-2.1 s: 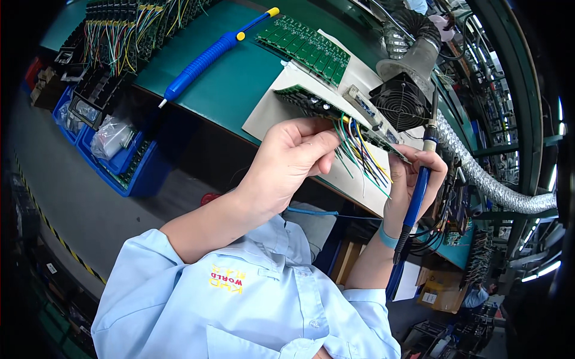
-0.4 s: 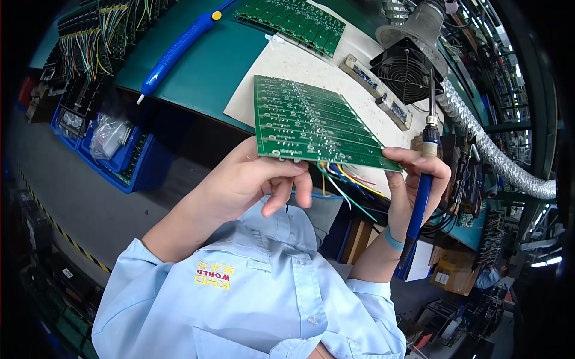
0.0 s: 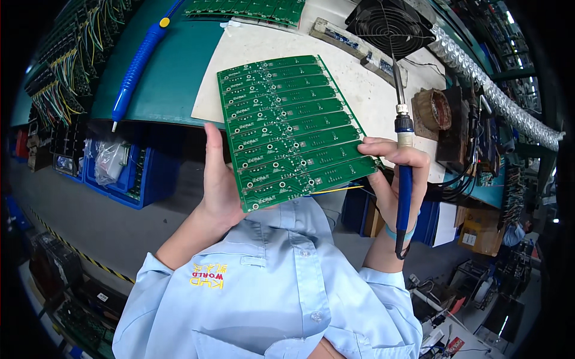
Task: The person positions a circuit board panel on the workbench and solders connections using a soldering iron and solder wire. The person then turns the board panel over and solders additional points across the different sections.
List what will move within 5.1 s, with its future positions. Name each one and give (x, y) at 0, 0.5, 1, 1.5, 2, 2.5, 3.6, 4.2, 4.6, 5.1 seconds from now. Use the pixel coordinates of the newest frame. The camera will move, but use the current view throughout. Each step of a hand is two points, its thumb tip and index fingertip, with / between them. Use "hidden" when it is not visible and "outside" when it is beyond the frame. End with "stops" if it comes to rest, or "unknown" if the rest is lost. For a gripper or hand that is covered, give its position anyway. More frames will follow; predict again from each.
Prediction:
blue soldering iron: (405, 148) (382, 158) (407, 195) (349, 239) (348, 231) (345, 231) stops
left hand: (225, 130)/(267, 122) (262, 155)/(277, 141) (280, 173)/(282, 156) stops
right hand: (368, 169)/(390, 157) (348, 179)/(361, 169) (373, 226)/(385, 208) (347, 255)/(342, 243) (343, 248)/(338, 235) (340, 247)/(338, 233) (332, 249)/(333, 236) (337, 248)/(335, 236) stops

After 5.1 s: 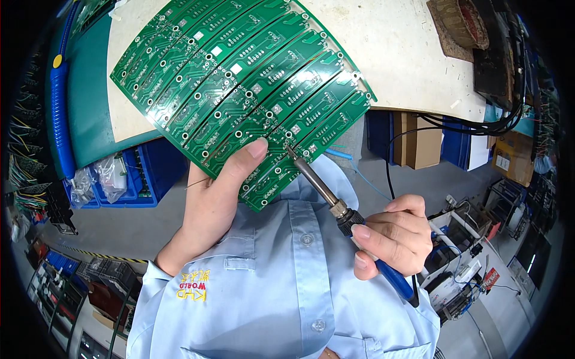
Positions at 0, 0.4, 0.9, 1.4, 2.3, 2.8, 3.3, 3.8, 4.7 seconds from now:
green circuit board panel with wires: (245, 93) (245, 91) (255, 77) (272, 21) (286, 15) (291, 10) (292, 10) (292, 10) (285, 18)
blue soldering iron: (355, 226) (476, 143) (428, 120) (470, 140) (474, 107) (429, 104) (434, 136) (424, 138) (470, 113)
thin solder wire: (194, 184) (195, 183) (197, 183) (235, 145) (324, 74) (348, 55) (348, 44) (348, 44) (287, 56)
left hand: (254, 152)/(243, 117) (255, 153)/(244, 118) (260, 145)/(264, 104) (344, 95)/(367, 103) (292, 81)/(302, 69) (324, 63)/(339, 52) (322, 55)/(333, 39) (325, 56)/(335, 41) (266, 69)/(262, 57)
right hand: (350, 253)/(348, 232) (467, 152)/(481, 132) (406, 137)/(414, 119) (414, 146)/(459, 141) (456, 117)/(473, 89) (366, 128)/(398, 96) (433, 158)/(434, 138) (420, 159)/(423, 137) (466, 134)/(477, 103)

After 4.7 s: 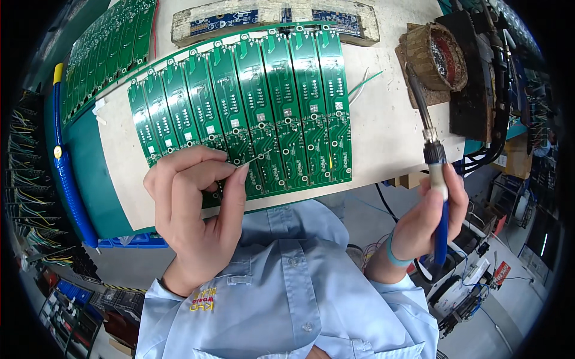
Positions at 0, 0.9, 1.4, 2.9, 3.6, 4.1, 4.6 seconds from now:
green circuit board panel with wires: (246, 116) (238, 121) (238, 121) (238, 121) (238, 121) (237, 125) (242, 119)
blue soldering iron: (437, 171) (322, 229) (307, 231) (350, 228) (330, 241) (377, 165) (381, 210)
thin solder wire: (252, 161) (237, 153) (238, 150) (209, 160) (209, 177) (162, 161) (204, 160)
left hand: (237, 173)/(230, 171) (224, 169)/(217, 168) (225, 170)/(219, 166) (200, 179)/(190, 170) (197, 187)/(187, 186) (163, 182)/(158, 176) (185, 178)/(181, 177)
right hand: (432, 192)/(445, 159) (323, 252)/(326, 234) (306, 254)/(312, 240) (352, 262)/(365, 225) (335, 263)/(348, 243) (362, 214)/(388, 173) (368, 236)/(386, 211)

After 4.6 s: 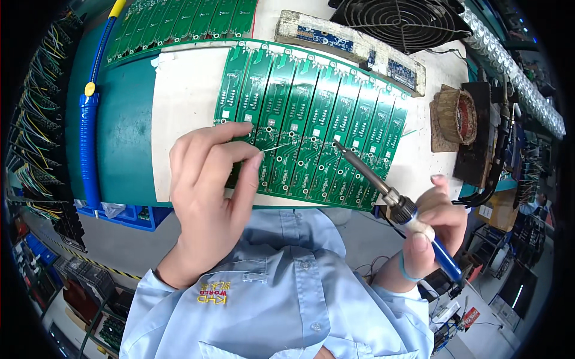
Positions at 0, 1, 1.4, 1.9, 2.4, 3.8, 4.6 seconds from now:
blue soldering iron: (410, 218) (388, 166) (425, 179) (472, 183) (382, 191) (469, 177) (412, 205)
thin solder wire: (272, 149) (282, 153) (239, 156) (263, 157) (278, 152) (266, 154) (233, 162)
left hand: (244, 161)/(246, 158) (267, 166)/(264, 164) (229, 169)/(227, 166) (243, 171)/(247, 163) (261, 167)/(264, 157) (242, 168)/(246, 158) (223, 177)/(216, 171)
right hand: (397, 238)/(413, 219) (402, 204)/(402, 177) (434, 221)/(438, 189) (473, 198)/(476, 192) (381, 208)/(384, 196) (464, 184)/(459, 176) (416, 233)/(427, 202)

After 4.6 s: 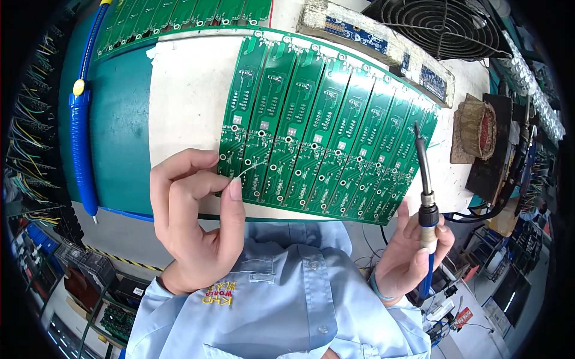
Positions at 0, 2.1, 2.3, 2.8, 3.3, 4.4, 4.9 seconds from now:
green circuit board panel with wires: (325, 131) (350, 149) stops
blue soldering iron: (429, 223) (366, 254) (371, 258) (465, 223) (368, 255) (466, 188) (384, 266)
thin solder wire: (244, 171) (285, 174) (280, 176) (287, 183) (305, 178) (252, 179) (278, 177)
left hand: (233, 186)/(225, 183) (265, 189)/(277, 184) (254, 190)/(266, 185) (265, 199)/(271, 196) (283, 188)/(292, 190) (245, 191)/(243, 195) (262, 190)/(263, 189)
right hand: (430, 251)/(444, 221) (362, 271)/(366, 258) (376, 274)/(376, 261) (460, 239)/(465, 224) (370, 275)/(367, 258) (469, 199)/(481, 192) (389, 284)/(397, 268)

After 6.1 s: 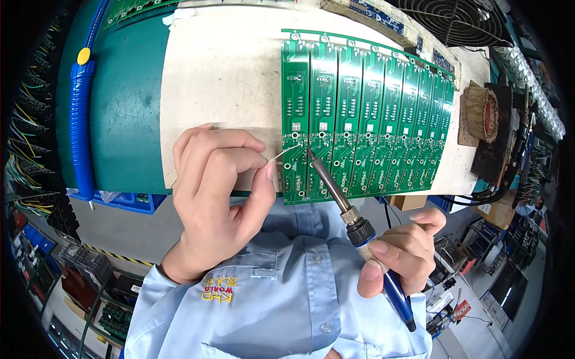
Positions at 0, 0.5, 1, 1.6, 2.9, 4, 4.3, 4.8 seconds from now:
blue soldering iron: (365, 241) (353, 240) (350, 241) (488, 192) (374, 236) (419, 237) (478, 165) (425, 193)
thin solder wire: (281, 153) (289, 152) (280, 148) (270, 154) (314, 150) (283, 151) (277, 146) (373, 216)
left hand: (264, 168)/(260, 164) (271, 163)/(270, 164) (265, 159)/(262, 158) (254, 164)/(251, 164) (294, 162)/(295, 159) (271, 162)/(262, 158) (267, 171)/(261, 163) (345, 213)/(353, 213)
right hand: (369, 262)/(369, 248) (351, 260)/(354, 248) (349, 259)/(353, 249) (483, 202)/(487, 192) (371, 255)/(373, 243) (431, 247)/(438, 233) (479, 174)/(489, 167) (389, 219)/(409, 217)

